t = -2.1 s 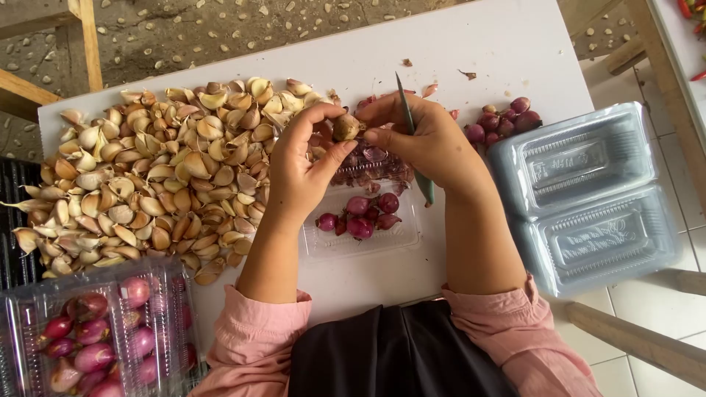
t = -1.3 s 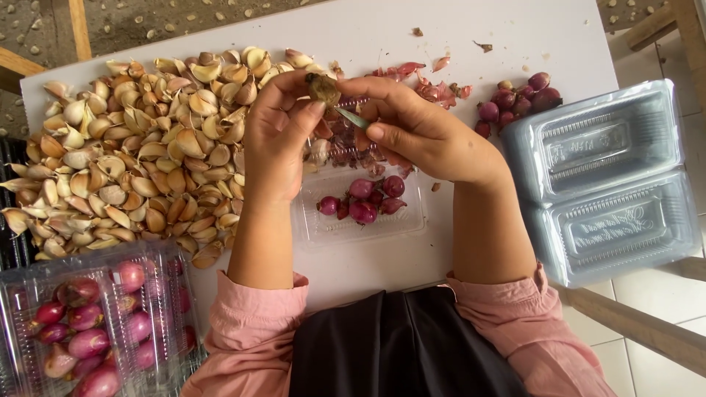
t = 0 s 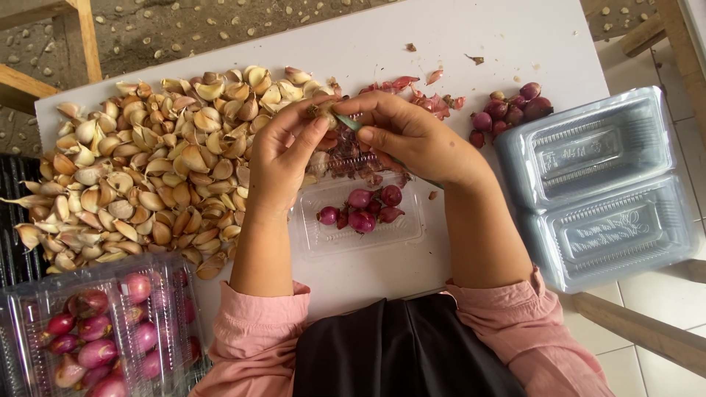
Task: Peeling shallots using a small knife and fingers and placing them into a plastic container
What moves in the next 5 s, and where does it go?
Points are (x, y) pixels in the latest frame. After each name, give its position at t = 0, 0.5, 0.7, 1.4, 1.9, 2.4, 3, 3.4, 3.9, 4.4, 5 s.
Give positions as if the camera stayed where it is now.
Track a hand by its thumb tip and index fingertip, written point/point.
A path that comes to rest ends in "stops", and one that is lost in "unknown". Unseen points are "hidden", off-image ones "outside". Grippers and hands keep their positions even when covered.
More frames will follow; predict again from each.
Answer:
small green knife: (377, 139) (372, 146) (370, 137) (435, 110) (395, 120) (377, 136) (370, 133) (407, 127) (402, 114) (377, 130) (369, 129)
left hand: (326, 119)/(330, 95) (328, 125)/(327, 98) (328, 131)/(324, 100) (331, 136)/(333, 104) (325, 119)/(325, 99) (324, 118)/(324, 98) (320, 116)/(320, 97) (317, 121)/(316, 101) (324, 119)/(317, 103) stops
right hand: (364, 134)/(341, 111) (363, 141)/(340, 103) (358, 134)/(337, 108) (422, 87)/(410, 55) (386, 119)/(367, 72) (364, 134)/(336, 101) (359, 128)/(341, 105) (386, 96)/(375, 70) (395, 113)/(379, 62) (366, 128)/(344, 97) (355, 128)/(345, 102)

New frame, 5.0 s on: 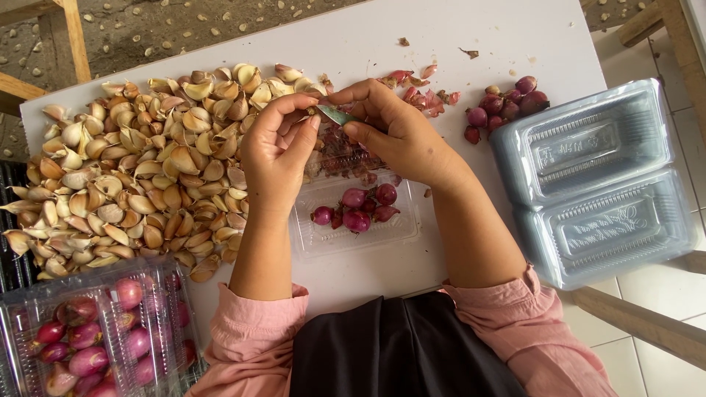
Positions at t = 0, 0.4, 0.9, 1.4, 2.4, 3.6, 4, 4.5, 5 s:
small green knife: (361, 128) (361, 126) (420, 107) (414, 106) (371, 134) (376, 144) (365, 137) (377, 146) (412, 97)
left hand: (316, 119)/(311, 104) (316, 119)/(313, 105) (294, 123)/(291, 102) (314, 122)/(297, 101) (326, 125)/(311, 116) (321, 121)/(307, 117) (323, 127)/(318, 123) (314, 119)/(305, 104) (307, 116)/(303, 114)
right hand: (346, 127)/(335, 100) (353, 124)/(345, 102) (407, 85)/(397, 67) (407, 99)/(407, 95) (359, 135)/(340, 107) (361, 137)/(344, 101) (357, 135)/(345, 106) (357, 129)/(345, 115) (408, 94)/(413, 92)

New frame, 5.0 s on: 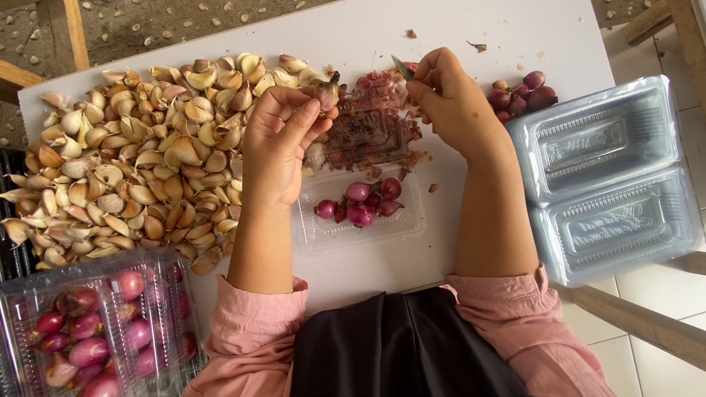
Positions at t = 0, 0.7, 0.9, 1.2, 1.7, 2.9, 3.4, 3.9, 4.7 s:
small green knife: (419, 89) (385, 135) (380, 132) (377, 130) (382, 142) (384, 148) (378, 144) (373, 140) (368, 133)
brown-skinned shallot: (325, 95) (329, 93) (326, 98) (329, 103) (334, 105) (338, 110) (328, 101) (326, 105) (327, 107)
left hand: (314, 107)/(309, 104) (328, 114)/(307, 101) (337, 116)/(313, 88) (338, 118)/(319, 94) (342, 122)/(324, 99) (339, 130)/(326, 102) (331, 116)/(313, 94) (330, 121)/(316, 93) (332, 121)/(324, 93)
right hand: (415, 87)/(421, 84) (371, 124)/(348, 82) (365, 122)/(344, 89) (362, 119)/(349, 99) (361, 117)/(355, 101) (369, 118)/(353, 105) (361, 130)/(345, 90) (363, 136)/(340, 93) (352, 130)/(341, 101)

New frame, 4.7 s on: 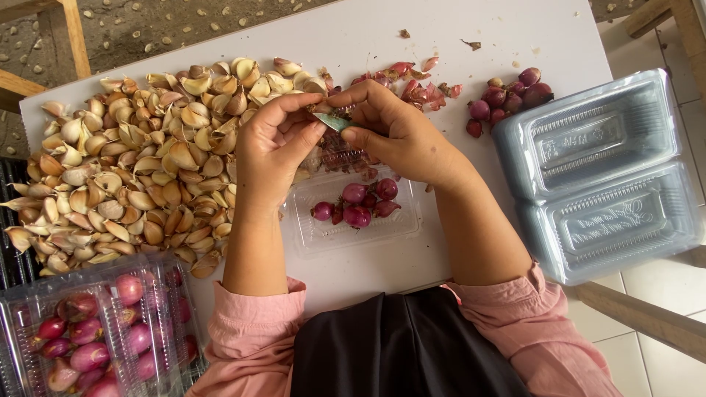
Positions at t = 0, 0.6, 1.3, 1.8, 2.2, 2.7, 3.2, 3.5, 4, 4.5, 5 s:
small green knife: (362, 135) (363, 139) (362, 137) (368, 135) (360, 132) (359, 129) (362, 124) (360, 129) (363, 123) (358, 129) (402, 128)
brown-skinned shallot: (320, 110) (319, 110) (320, 114) (327, 114) (323, 109) (321, 109) (327, 109) (321, 111) (328, 111) (321, 110) (305, 102)
left hand: (325, 124)/(316, 96) (312, 115)/(311, 95) (308, 111)/(310, 97) (317, 113)/(316, 96) (318, 117)/(310, 99) (323, 115)/(307, 101) (321, 115)/(311, 96) (313, 112)/(308, 89) (320, 112)/(316, 87) (317, 118)/(310, 89) (305, 112)/(299, 79)
right hand: (346, 132)/(334, 104) (354, 139)/(332, 100) (349, 135)/(329, 109) (353, 127)/(339, 104) (350, 130)/(338, 100) (350, 128)/(335, 98) (354, 123)/(346, 101) (344, 128)/(331, 95) (352, 121)/(340, 98) (348, 125)/(337, 98) (378, 88)/(367, 61)

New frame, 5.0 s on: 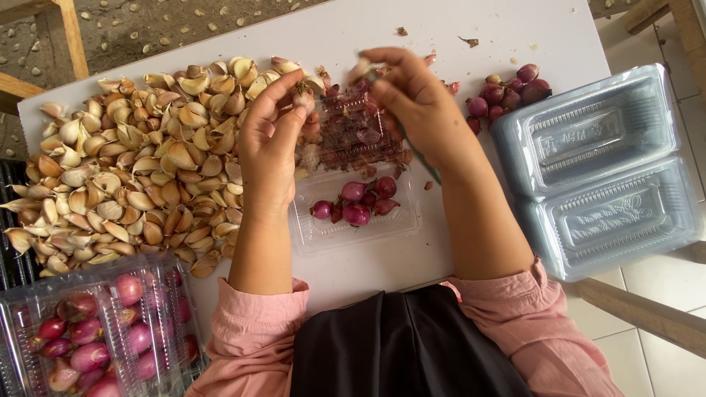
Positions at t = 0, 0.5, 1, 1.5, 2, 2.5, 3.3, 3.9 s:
small green knife: (400, 125) (428, 74) (421, 81) (360, 134) (364, 125) (418, 112) (393, 147) (408, 126)
brown-skinned shallot: (303, 99) (308, 97) (313, 98) (316, 104) (317, 108) (316, 106) (326, 109) (322, 115)
left hand: (304, 109)/(297, 76) (308, 107)/(299, 77) (306, 111)/(304, 77) (305, 113)/(315, 90) (321, 116)/(315, 92) (324, 120)/(313, 95) (333, 126)/(312, 89) (332, 126)/(316, 104)
right hand: (377, 85)/(365, 58) (431, 77)/(416, 51) (428, 85)/(404, 42) (348, 134)/(325, 87) (358, 124)/(336, 98) (405, 70)/(397, 31) (374, 134)/(347, 84) (388, 87)/(371, 52)

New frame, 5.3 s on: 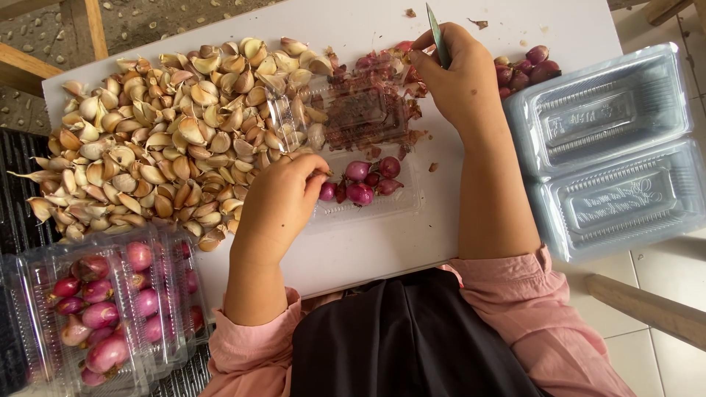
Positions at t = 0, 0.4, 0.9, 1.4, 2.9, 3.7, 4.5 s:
small green knife: (443, 57) (447, 56) (438, 51) (445, 55) (516, 67) (435, 77) (393, 105)
purple shallot: hidden hidden hidden hidden (532, 54) (376, 62) (320, 109)
left hand: (319, 176)/(324, 172) (326, 143)/(330, 132) (295, 100)/(298, 90) (266, 94)/(270, 87) (277, 101)/(290, 95) (293, 102)/(288, 87) (336, 121)/(322, 98)
right hand: (418, 57)/(421, 56) (418, 48)/(419, 53) (439, 69)/(423, 63) (424, 60)/(427, 51) (488, 76)/(492, 80) (391, 72)/(390, 46) (338, 115)/(334, 95)

